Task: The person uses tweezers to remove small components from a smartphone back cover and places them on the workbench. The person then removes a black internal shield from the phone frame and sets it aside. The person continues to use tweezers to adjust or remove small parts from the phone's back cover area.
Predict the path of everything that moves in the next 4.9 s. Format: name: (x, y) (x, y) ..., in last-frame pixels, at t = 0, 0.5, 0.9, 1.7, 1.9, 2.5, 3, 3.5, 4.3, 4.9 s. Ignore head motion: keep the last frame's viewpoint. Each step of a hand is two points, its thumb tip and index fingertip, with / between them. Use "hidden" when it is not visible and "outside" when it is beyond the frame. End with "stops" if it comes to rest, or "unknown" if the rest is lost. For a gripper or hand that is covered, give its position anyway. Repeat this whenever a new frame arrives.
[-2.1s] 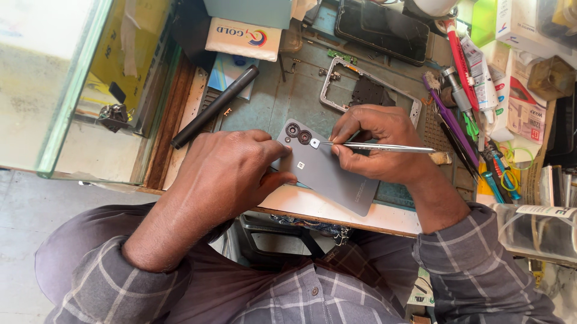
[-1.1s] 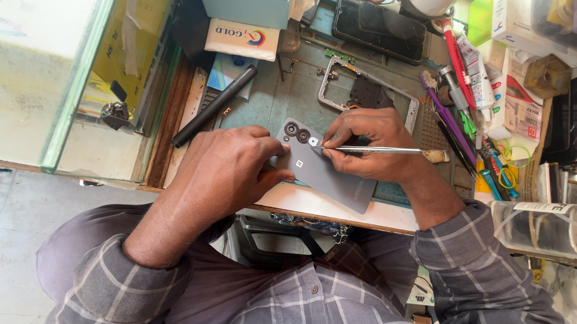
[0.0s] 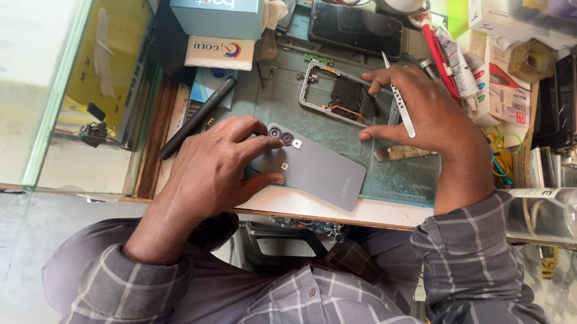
metal tweezers: (398, 95) (440, 71) (429, 83) (396, 99) (411, 85) (432, 76) (424, 77) (365, 154) (376, 121) (358, 123)
silver phone frame: (350, 95) (384, 47) (358, 57) (313, 151) (315, 153) (317, 154) stops
black internal shield: (350, 97) (350, 97) (350, 97) (351, 98) (361, 76) (384, 51) (362, 72) (304, 135) (299, 143) (254, 104)
left hand: (279, 179)/(275, 145) (279, 180)/(282, 134) (313, 170)/(306, 125) (270, 143)/(261, 131) (270, 145)/(263, 132) (273, 149)/(260, 127) (275, 149)/(270, 115) (284, 139)/(289, 130) (280, 153)/(287, 113) (229, 111)/(225, 77)
right hand: (364, 139)/(375, 89) (397, 99)/(416, 65) (375, 110)/(397, 68) (369, 112)/(379, 95) (380, 86)/(392, 81) (399, 68)/(411, 64) (386, 82)/(398, 68) (333, 147)/(349, 149) (335, 135)/(341, 113) (323, 162)/(331, 128)

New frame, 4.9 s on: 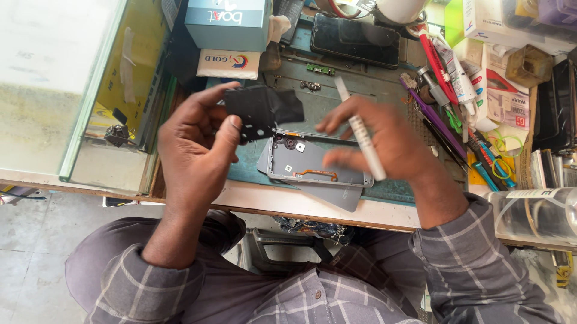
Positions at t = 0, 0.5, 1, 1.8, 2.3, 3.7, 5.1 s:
metal tweezers: (359, 128) (344, 134) (354, 123) (349, 123) (354, 126) (353, 126) (372, 112)
silver phone frame: (321, 160) (321, 160) (321, 160) (315, 157) (315, 151) (319, 153) (353, 169)
black internal shield: (260, 112) (270, 120) (311, 144) (304, 141) (299, 140) (303, 140) (317, 148)
left hand: (236, 118)/(232, 87) (247, 123)/(248, 96) (291, 184)/(283, 116) (296, 178)/(276, 101) (295, 177)/(288, 117) (279, 151)/(287, 128) (280, 164)/(297, 141)
right hand: (326, 165)/(334, 133) (320, 182)/(327, 132) (320, 136)/(334, 120) (316, 133)/(331, 119) (316, 132)/(334, 118) (316, 134)/(332, 120) (337, 135)/(351, 105)

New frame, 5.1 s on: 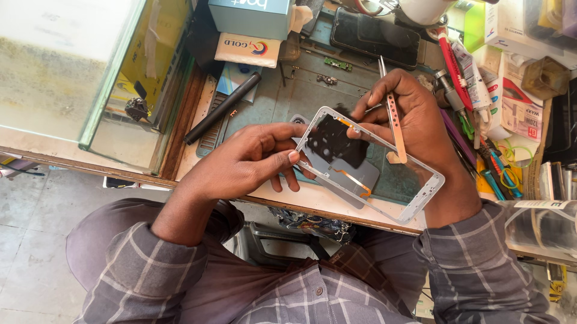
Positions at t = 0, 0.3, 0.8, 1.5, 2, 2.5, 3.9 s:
metal tweezers: (393, 110) (382, 118) (385, 117) (377, 120) (379, 118) (385, 117) (414, 104)
silver phone frame: (370, 165) (364, 168) (357, 166) (347, 165) (350, 168) (352, 166) (348, 159)
black internal shield: (334, 142) (328, 148) (327, 147) (327, 150) (329, 148) (330, 143) (318, 141)
left hand: (297, 154)/(314, 132) (297, 151)/(313, 138) (296, 148)/(308, 145) (299, 148)/(312, 144) (299, 144)/(310, 148) (296, 141)/(307, 147) (295, 134)/(301, 139)
right hand: (355, 130)/(372, 102) (345, 142)/(363, 114) (354, 121)/(358, 113) (346, 144)/(358, 115) (349, 139)/(360, 113) (356, 126)/(362, 118) (398, 82)/(377, 92)

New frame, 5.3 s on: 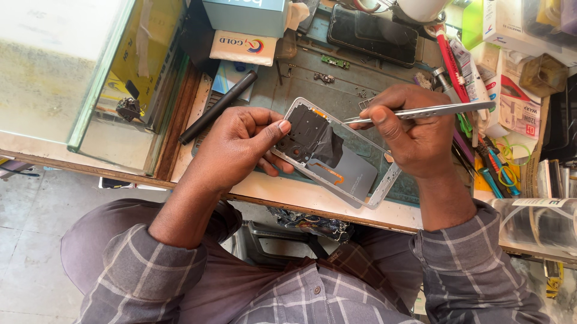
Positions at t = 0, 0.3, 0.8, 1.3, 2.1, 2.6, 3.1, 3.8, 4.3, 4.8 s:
metal tweezers: (419, 112) (408, 124) (419, 114) (401, 120) (379, 135) stops
silver phone frame: (335, 152) (334, 151) (335, 149) (322, 151) (320, 160) stops
black internal shield: (308, 136) (307, 134) (306, 133) (301, 136) (298, 143) stops
left hand: (286, 125)/(296, 131) (285, 124)/(294, 131) (284, 123)/(292, 129) (283, 125)/(286, 133) (283, 130)/(280, 146) stops
right hand: (373, 112)/(371, 117) (355, 125)/(359, 121) (386, 110)/(379, 96) (363, 123)/(367, 111) (342, 142)/(341, 136) stops

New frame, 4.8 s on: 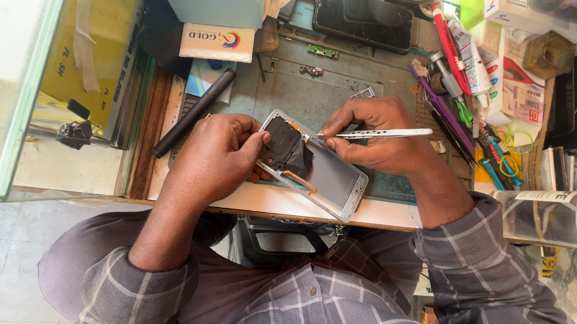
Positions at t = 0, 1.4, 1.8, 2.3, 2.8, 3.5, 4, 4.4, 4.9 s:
metal tweezers: (372, 134) (373, 136) (373, 135) (373, 134) (373, 134) (373, 135) (374, 137) (408, 127) (335, 147)
right hand: (332, 144)/(331, 136) (333, 147)/(334, 140) (332, 145)/(331, 138) (333, 144)/(331, 137) (332, 147)/(334, 139) (331, 147)/(334, 138) (332, 147)/(335, 140) (359, 109)/(352, 122) (331, 156)/(319, 136)

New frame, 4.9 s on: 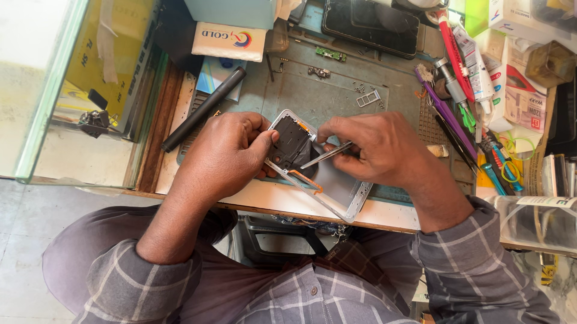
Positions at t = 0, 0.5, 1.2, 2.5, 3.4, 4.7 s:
metal tweezers: (341, 148) (363, 103) (361, 115) (446, 76) (380, 131) (384, 195)
silver phone frame: (317, 166) (322, 160) (326, 168) (318, 157) (317, 170) (327, 202)
black internal shield: (292, 144) (296, 140) (313, 144) (370, 93) stops
left hand: (275, 132)/(269, 148) (279, 129)/(275, 140) (296, 140)/(303, 123) (281, 127)/(292, 116) (286, 140)/(284, 116) (319, 155)/(300, 139)
right hand: (336, 157)/(325, 137) (344, 118)/(330, 116) (338, 136)/(329, 128) (438, 62)/(400, 85) (341, 140)/(337, 129) (349, 184)/(352, 179)

